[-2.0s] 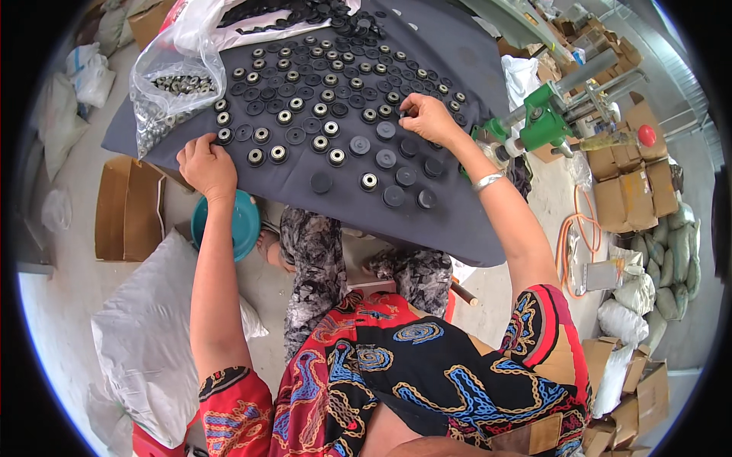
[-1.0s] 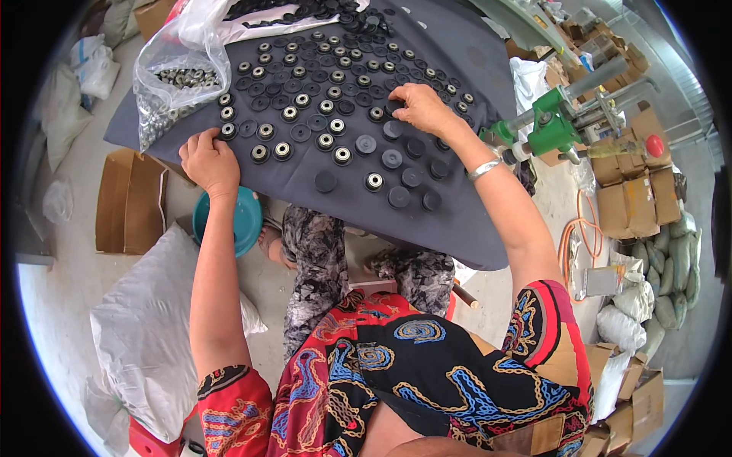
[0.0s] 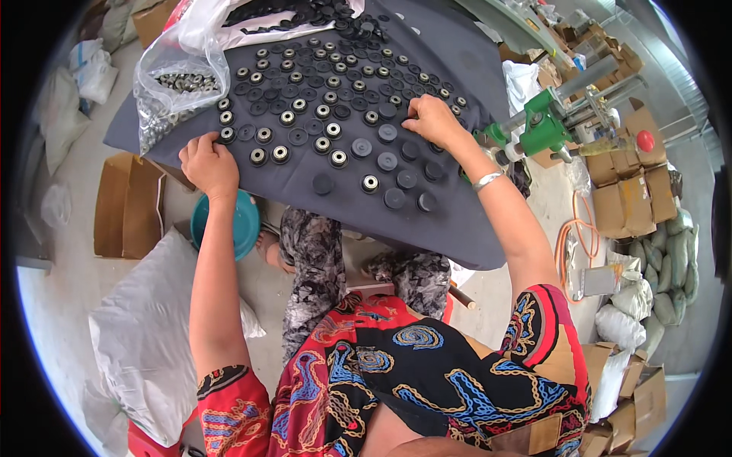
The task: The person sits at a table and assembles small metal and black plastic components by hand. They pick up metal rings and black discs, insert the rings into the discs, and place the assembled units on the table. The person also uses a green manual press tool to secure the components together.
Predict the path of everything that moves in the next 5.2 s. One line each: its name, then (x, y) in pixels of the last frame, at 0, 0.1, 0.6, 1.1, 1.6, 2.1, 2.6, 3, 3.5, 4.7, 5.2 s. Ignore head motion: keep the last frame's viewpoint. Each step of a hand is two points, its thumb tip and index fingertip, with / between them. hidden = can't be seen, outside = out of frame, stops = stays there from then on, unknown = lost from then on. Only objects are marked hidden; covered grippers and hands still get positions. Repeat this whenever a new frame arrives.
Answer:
black plastic cap: hidden hidden (414, 122) (383, 112) (373, 113) stops
left hand: (214, 144)/(215, 136) (214, 143)/(216, 135) (214, 144)/(216, 136) (214, 144)/(217, 135) (214, 143)/(217, 135) (217, 143)/(219, 135) (208, 98)/(210, 86) (196, 85)/(194, 80) (186, 64)/(185, 59) (187, 127)/(190, 139) (200, 121)/(198, 133)
right hand: (408, 126)/(414, 116) (408, 127)/(413, 115) (416, 129)/(414, 119) (387, 122)/(380, 107) (377, 119)/(375, 111) (382, 110)/(380, 101) (481, 215)/(481, 210) (477, 222)/(477, 219) (472, 223)/(474, 220) (399, 147)/(397, 133) (353, 112)/(349, 104)

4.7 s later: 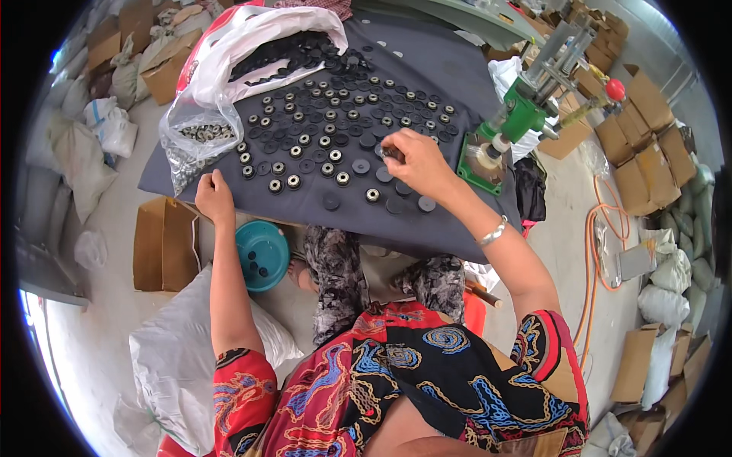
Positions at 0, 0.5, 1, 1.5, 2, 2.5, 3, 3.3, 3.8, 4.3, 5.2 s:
right hand: (390, 160)/(386, 149) (354, 139)/(349, 132) (354, 140)/(353, 139) (389, 106)/(382, 101) (422, 137)/(426, 130) (412, 136)/(411, 129) (414, 132)/(413, 126) (416, 141)/(419, 132) (381, 202)/(372, 185) (377, 206)/(372, 188) (452, 143)/(444, 130)

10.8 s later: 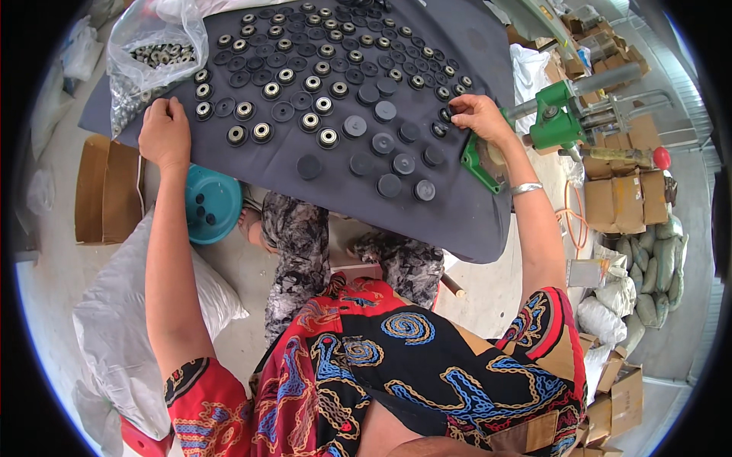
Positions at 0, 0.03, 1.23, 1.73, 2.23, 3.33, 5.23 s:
black plastic cap: (447, 113) (447, 114) (432, 102) stops
black disc with metal ring: (445, 117) (445, 117) (429, 106) hidden hidden hidden hidden
right hand: (453, 120)/(449, 106) (454, 121)/(449, 106) (435, 109)/(437, 96) (432, 125)/(440, 123) (432, 131)/(442, 128) (451, 103)/(460, 98) (438, 83)/(438, 73)

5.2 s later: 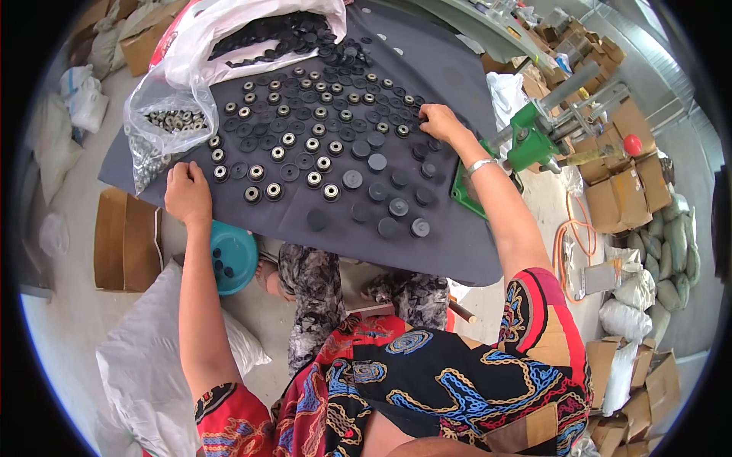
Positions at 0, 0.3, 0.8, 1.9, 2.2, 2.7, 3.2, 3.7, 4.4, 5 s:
right hand: (422, 127)/(421, 116) (422, 120)/(422, 116) (424, 127)/(424, 116) (429, 128)/(430, 114) (412, 126)/(406, 118) (417, 117)/(414, 111) (432, 107)/(432, 97) (445, 123)/(447, 111) (448, 119)/(451, 113) (435, 108)/(430, 100)

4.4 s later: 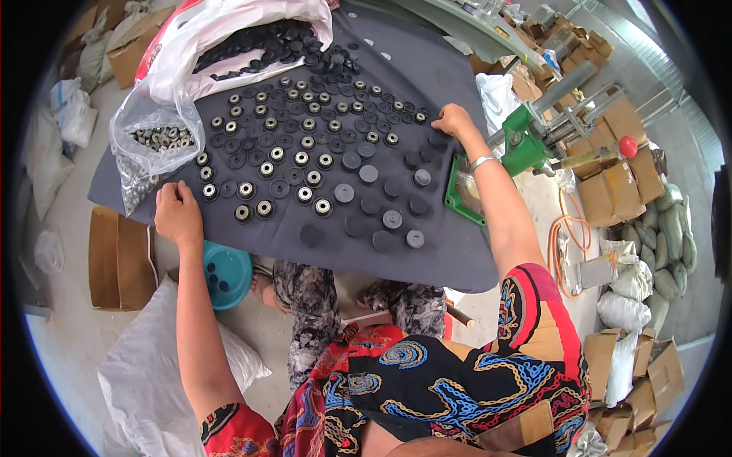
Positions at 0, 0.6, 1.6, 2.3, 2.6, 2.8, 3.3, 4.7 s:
black plastic cap: hidden (424, 103) (420, 115) (421, 121) (421, 121) (421, 121) (421, 121) hidden
right hand: (439, 123)/(441, 117) (426, 112)/(420, 104) (421, 123)/(419, 109) (416, 103)/(417, 96) (406, 105)/(410, 100) (408, 104)/(414, 99) (415, 105)/(415, 97) (408, 121)/(415, 105)

